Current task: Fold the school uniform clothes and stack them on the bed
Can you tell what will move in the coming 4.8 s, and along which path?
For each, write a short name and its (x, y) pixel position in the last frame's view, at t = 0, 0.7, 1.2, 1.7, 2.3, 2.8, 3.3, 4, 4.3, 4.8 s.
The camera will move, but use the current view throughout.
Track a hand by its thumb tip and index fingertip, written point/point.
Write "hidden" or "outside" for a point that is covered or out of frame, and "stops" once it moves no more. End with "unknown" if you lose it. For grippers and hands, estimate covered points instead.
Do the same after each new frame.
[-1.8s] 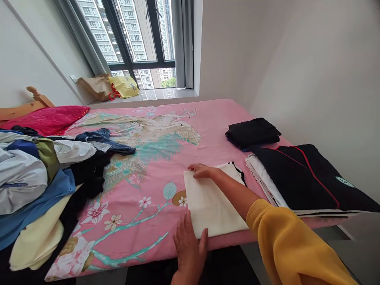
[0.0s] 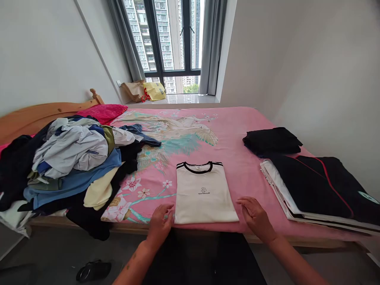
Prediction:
left hand: (172, 212)/(174, 206) (178, 185)/(173, 190) unknown
right hand: (242, 207)/(236, 203) (225, 180)/(225, 183) (225, 177)/(226, 183) (224, 176)/(227, 183) (224, 181)/(228, 187) (227, 194)/(231, 200) (232, 205)/(236, 213) (234, 210)/(235, 210) (242, 213)/(241, 209) (218, 193)/(223, 183)

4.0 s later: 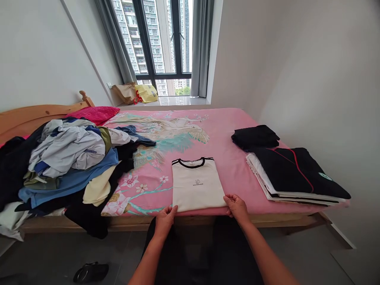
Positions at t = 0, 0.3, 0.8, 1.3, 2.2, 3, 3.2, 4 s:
cream T-shirt with black collar: (198, 185) (197, 187) (197, 187) (197, 187) (198, 185) (216, 186) (253, 169) (301, 159)
left hand: (177, 205)/(174, 214) (170, 201)/(169, 201) (188, 186)/(181, 178) (186, 166)/(180, 160) (180, 180)/(179, 182) unknown
right hand: (224, 196)/(225, 197) (230, 197)/(230, 194) (209, 183)/(214, 174) (203, 167)/(206, 160) (217, 177)/(216, 176) (241, 177)/(233, 176) (296, 154)/(280, 147) (338, 157)/(327, 156)

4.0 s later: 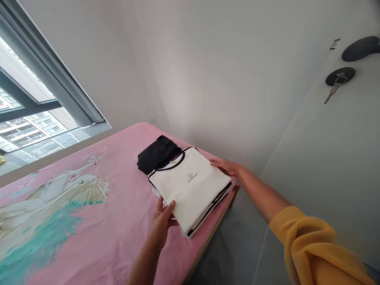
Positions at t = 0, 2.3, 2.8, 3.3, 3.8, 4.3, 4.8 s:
right hand: (210, 165)/(206, 164) outside outside outside outside outside outside

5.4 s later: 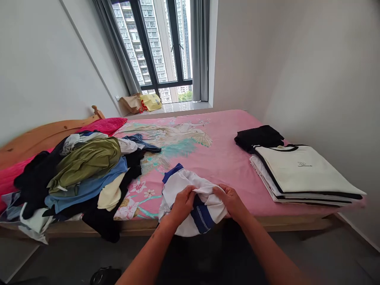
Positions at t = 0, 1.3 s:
white shirt with blue side panels: (191, 203) (219, 271)
left hand: (195, 191)/(199, 191) (154, 233)/(171, 225)
right hand: (213, 188)/(207, 187) (278, 226)/(266, 219)

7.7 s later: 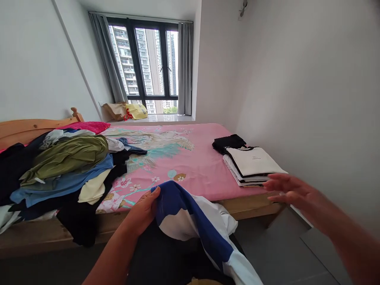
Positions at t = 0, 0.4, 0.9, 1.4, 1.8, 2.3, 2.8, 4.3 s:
white shirt with blue side panels: (199, 222) (189, 218) (187, 226) (187, 232) (197, 217) (265, 218) (207, 173) (194, 183)
left hand: (160, 189)/(166, 190) (153, 193)/(154, 191) (153, 214)/(151, 209) (150, 237)/(147, 225) (147, 219)/(151, 208) (204, 278)/(214, 282) (174, 190)/(174, 197) (162, 207)/(160, 196)
right hand: (290, 194)/(275, 180) (240, 263)/(241, 270) (254, 224)/(250, 224) (232, 234)/(232, 223) (261, 178)/(256, 173) unknown

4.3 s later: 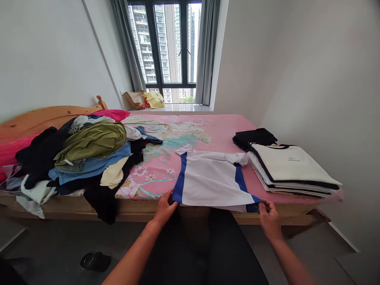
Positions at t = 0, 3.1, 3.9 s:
white shirt with blue side panels: (212, 180) (196, 204) (191, 179)
left hand: (176, 200)/(174, 188) (166, 223)/(166, 215) (220, 192)/(218, 181)
right hand: (260, 201)/(260, 200) (251, 247)/(241, 242) (214, 204)/(210, 201)

